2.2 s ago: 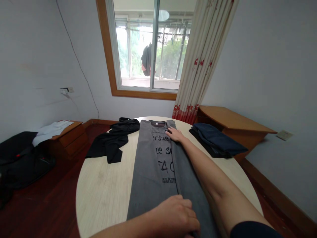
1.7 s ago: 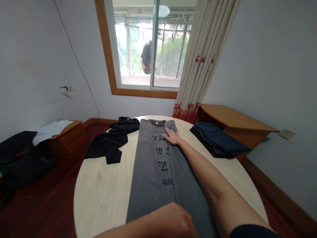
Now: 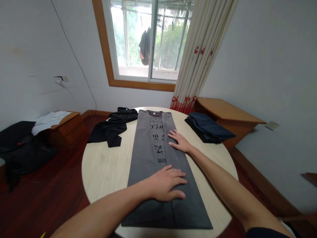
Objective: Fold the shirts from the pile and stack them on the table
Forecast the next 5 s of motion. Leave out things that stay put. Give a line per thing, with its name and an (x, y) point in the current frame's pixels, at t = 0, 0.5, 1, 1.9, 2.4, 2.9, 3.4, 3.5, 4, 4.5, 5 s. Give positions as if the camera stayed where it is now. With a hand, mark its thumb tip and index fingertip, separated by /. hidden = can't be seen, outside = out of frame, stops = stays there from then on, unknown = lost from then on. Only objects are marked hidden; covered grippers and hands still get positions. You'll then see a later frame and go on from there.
gray printed T-shirt: (159, 155) (159, 155) (159, 155) (159, 156) (161, 171) (158, 144) (158, 146) (158, 147) (160, 175) (159, 175) (159, 172)
left hand: (186, 200)/(188, 184) (157, 182)/(160, 164) (128, 168)/(137, 162) (133, 160)/(143, 157) (131, 176)/(139, 179) (140, 143)/(137, 143) (134, 157)/(133, 150) (134, 163)/(132, 158) (137, 151)/(135, 149) (140, 141)/(137, 141) (137, 134)/(132, 132)
right hand: (168, 144)/(167, 135) (183, 187)/(174, 170) (188, 161)/(181, 153) (183, 171)/(176, 160) (196, 178)/(189, 180) (177, 143)/(177, 140) (184, 159)/(184, 155) (184, 164)/(186, 162) (186, 152)/(181, 147) (176, 140)/(176, 138) (177, 135)/(178, 132)

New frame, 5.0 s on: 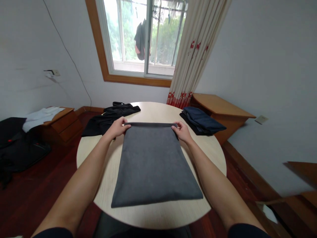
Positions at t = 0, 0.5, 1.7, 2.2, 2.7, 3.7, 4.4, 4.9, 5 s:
gray printed T-shirt: (154, 163) (154, 163) (154, 161) (153, 162) (153, 161) (153, 160) (154, 154) (155, 135) (155, 137)
left hand: (132, 127)/(127, 125) (134, 133)/(131, 126) (132, 129)/(129, 129) (134, 126)/(129, 132) (129, 124)/(127, 127) (134, 135)/(129, 128) (131, 133)/(126, 135) (137, 119)/(132, 117) (142, 126)/(137, 122)
right hand: (171, 127)/(172, 125) (169, 131)/(171, 125) (173, 128)/(172, 128) (172, 127)/(172, 132) (173, 125)/(173, 128) (170, 135)/(174, 131) (173, 134)/(176, 135) (176, 124)/(178, 121) (171, 128)/(172, 124)

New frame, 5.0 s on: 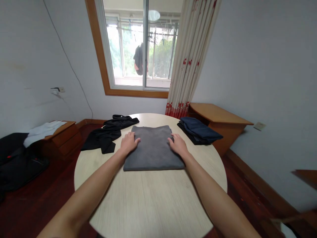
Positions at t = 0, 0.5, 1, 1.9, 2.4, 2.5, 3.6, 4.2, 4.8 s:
gray printed T-shirt: (154, 148) (153, 148) (153, 149) (156, 158) (156, 157) (156, 157) (155, 146) stops
left hand: (140, 138)/(136, 133) (150, 159)/(149, 149) (131, 168)/(134, 164) (140, 142)/(141, 137) (127, 164)/(135, 155) (128, 166)/(136, 158) (135, 148)/(132, 143) (155, 146)/(154, 141) (141, 142)/(135, 137)
right hand: (168, 138)/(169, 134) (159, 153)/(161, 145) (176, 158)/(175, 154) (167, 141)/(167, 136) (183, 159)/(176, 152) (182, 166)/(176, 158) (177, 146)/(178, 141) (155, 144)/(155, 137) (167, 140)/(168, 136)

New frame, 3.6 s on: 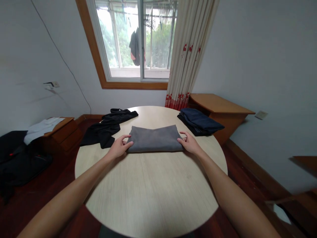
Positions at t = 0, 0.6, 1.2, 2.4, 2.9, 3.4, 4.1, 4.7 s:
gray printed T-shirt: (155, 139) (155, 141) (155, 141) (154, 141) (154, 141) (153, 142) (153, 142) (152, 163)
left hand: (134, 142)/(132, 137) (154, 139)/(154, 134) (140, 136)/(134, 131) (133, 129)/(132, 133) (133, 128)/(131, 135) (136, 130)/(133, 131) (136, 151)/(131, 135) (133, 137)/(126, 143)
right hand: (177, 139)/(178, 133) (155, 137)/(155, 130) (168, 133)/(168, 129) (173, 128)/(177, 123) (172, 128)/(173, 130) (167, 130)/(171, 125) (170, 133)/(169, 131) (156, 146)/(159, 145)

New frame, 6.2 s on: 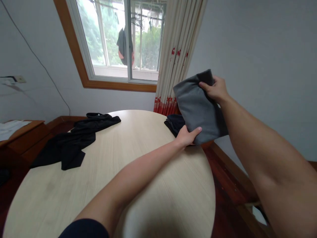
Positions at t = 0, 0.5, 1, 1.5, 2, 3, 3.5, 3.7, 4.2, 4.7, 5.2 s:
gray printed T-shirt: (200, 108) (187, 128) (186, 136) stops
black polo shirt: (77, 139) (77, 139) (77, 139) (78, 141) (117, 170) (134, 211) (133, 216) (134, 213) (129, 221) (129, 223) (142, 197)
left hand: (203, 128)/(197, 126) (164, 151)/(163, 149) (89, 145)/(84, 137) (89, 149)/(90, 146) (123, 161)/(127, 160) (125, 175)/(123, 175) (114, 148)/(123, 152) (122, 162)/(125, 149) (121, 156)/(121, 149) (109, 182)/(108, 171) (100, 152)/(106, 143)
right hand: (199, 83)/(201, 82) (170, 124)/(175, 124) (140, 155)/(143, 149) (144, 158)/(144, 153) (136, 156)/(135, 150) unknown

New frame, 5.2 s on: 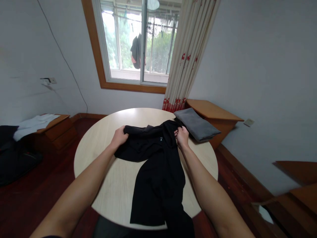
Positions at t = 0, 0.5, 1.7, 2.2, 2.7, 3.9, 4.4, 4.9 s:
left hand: (128, 134)/(131, 129) (123, 141)/(120, 140) (86, 123)/(90, 119) (137, 142)/(133, 133) (137, 141)/(129, 148) (131, 135)/(133, 134) (130, 135)/(136, 132) (134, 132)/(137, 126)
right hand: (177, 125)/(177, 128) (174, 128)/(177, 131) (182, 137)/(185, 126) (163, 140)/(164, 134) unknown

